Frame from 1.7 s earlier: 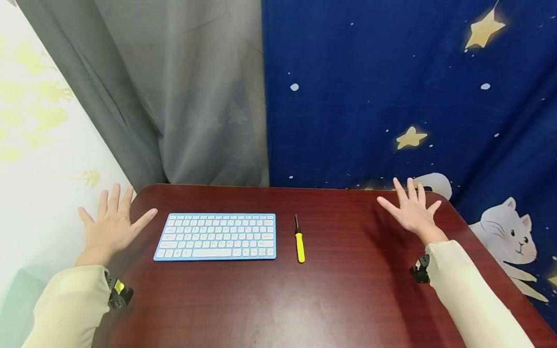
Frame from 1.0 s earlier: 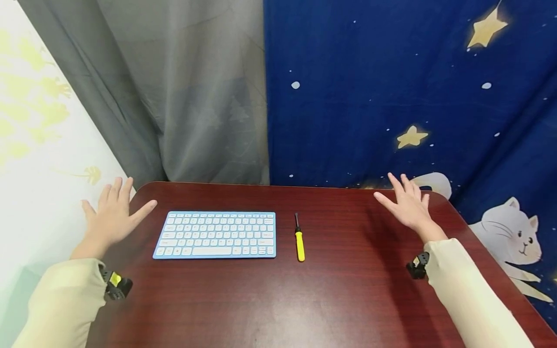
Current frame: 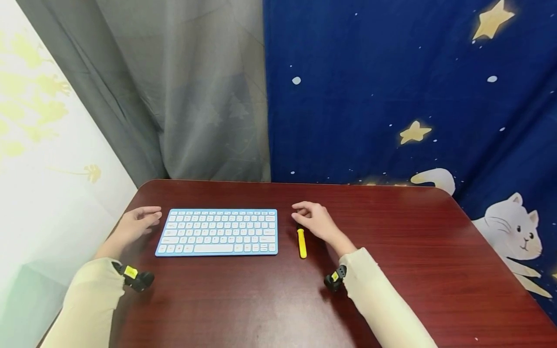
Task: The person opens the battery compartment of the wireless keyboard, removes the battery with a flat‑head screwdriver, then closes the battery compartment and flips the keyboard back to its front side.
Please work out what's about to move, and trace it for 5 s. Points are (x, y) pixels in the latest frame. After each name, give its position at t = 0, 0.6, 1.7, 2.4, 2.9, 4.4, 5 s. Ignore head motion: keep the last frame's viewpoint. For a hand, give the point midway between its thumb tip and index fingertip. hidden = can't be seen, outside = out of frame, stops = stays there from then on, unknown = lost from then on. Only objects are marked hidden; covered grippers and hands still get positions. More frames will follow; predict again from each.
light blue wireless keyboard: (220, 231) (220, 231) (220, 231) (220, 226) (222, 225) (220, 209) (218, 206)
left hand: (154, 211) (161, 214) (160, 215) (160, 207) (160, 206) (156, 185) (147, 178)
right hand: (288, 212) (271, 219) (270, 220) (273, 218) (274, 213) (273, 204) (266, 205)

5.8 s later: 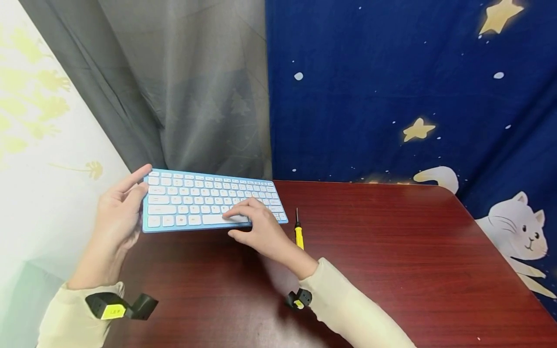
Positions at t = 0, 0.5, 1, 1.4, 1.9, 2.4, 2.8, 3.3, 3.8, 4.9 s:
light blue wireless keyboard: (219, 201) (227, 194) (223, 189) (220, 181) (220, 170) (233, 163) (244, 164) (250, 165) (254, 164) (258, 163)
left hand: (144, 173) (151, 169) (163, 163) (170, 153) (184, 142) (201, 130) (213, 133) (220, 143) (226, 166) (228, 208)
right hand: (221, 225) (226, 213) (233, 208) (236, 202) (244, 195) (252, 188) (259, 189) (259, 187) (261, 185) (264, 181)

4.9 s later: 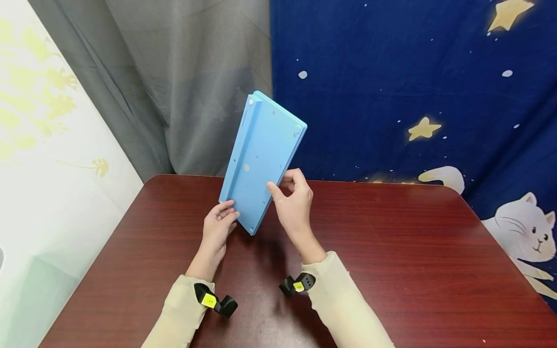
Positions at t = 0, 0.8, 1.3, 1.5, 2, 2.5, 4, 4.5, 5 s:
light blue wireless keyboard: (261, 162) (267, 164) (265, 168) (261, 169) (250, 180) (243, 188) (225, 215) (221, 219) (219, 228)
light blue battery cover: hidden hidden (274, 114) (270, 116) (265, 128) (264, 140) (262, 190) (259, 197) (256, 207)
left hand: (231, 208) (223, 209) (212, 206) (206, 206) (191, 209) (179, 211) (164, 212) (162, 213) (164, 222)
right hand: (267, 180) (273, 178) (275, 182) (273, 185) (283, 183) (302, 168) (276, 210) (271, 218) (267, 228)

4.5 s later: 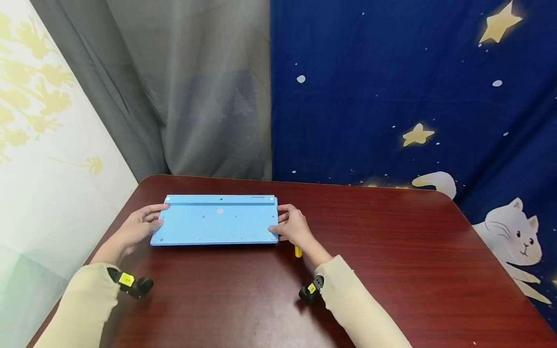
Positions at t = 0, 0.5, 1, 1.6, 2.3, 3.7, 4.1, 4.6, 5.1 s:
light blue wireless keyboard: (218, 219) (216, 229) stops
light blue battery cover: (256, 198) (253, 208) stops
left hand: (159, 213) (160, 221) (161, 223) (161, 221) (206, 204) (250, 214) stops
right hand: (267, 219) (264, 229) stops

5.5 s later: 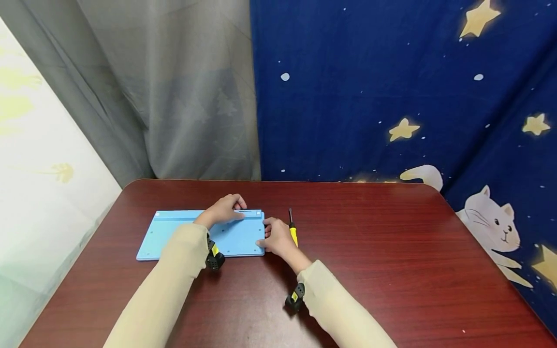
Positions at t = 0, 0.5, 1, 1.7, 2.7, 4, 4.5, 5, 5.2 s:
light blue battery cover: (244, 213) (244, 213) (240, 204) (233, 204) stops
left hand: (238, 213) (235, 211) (231, 201) (224, 201) (224, 200) (223, 212) stops
right hand: (254, 232) (254, 233) (255, 232) (255, 232) (255, 233) (255, 232) (256, 231) (259, 224) (267, 223)

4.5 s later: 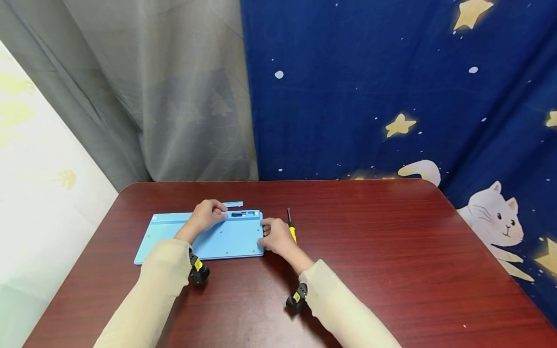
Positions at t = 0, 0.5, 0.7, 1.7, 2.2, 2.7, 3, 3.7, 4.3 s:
yellow-handled screwdriver: (292, 232) (292, 232) (292, 232) (290, 233) (289, 235) (288, 229) (288, 223) (274, 216) (264, 211)
right hand: (254, 232) (257, 224) (264, 223) (284, 229) (284, 231) (285, 227) (284, 220) (271, 215) (263, 210)

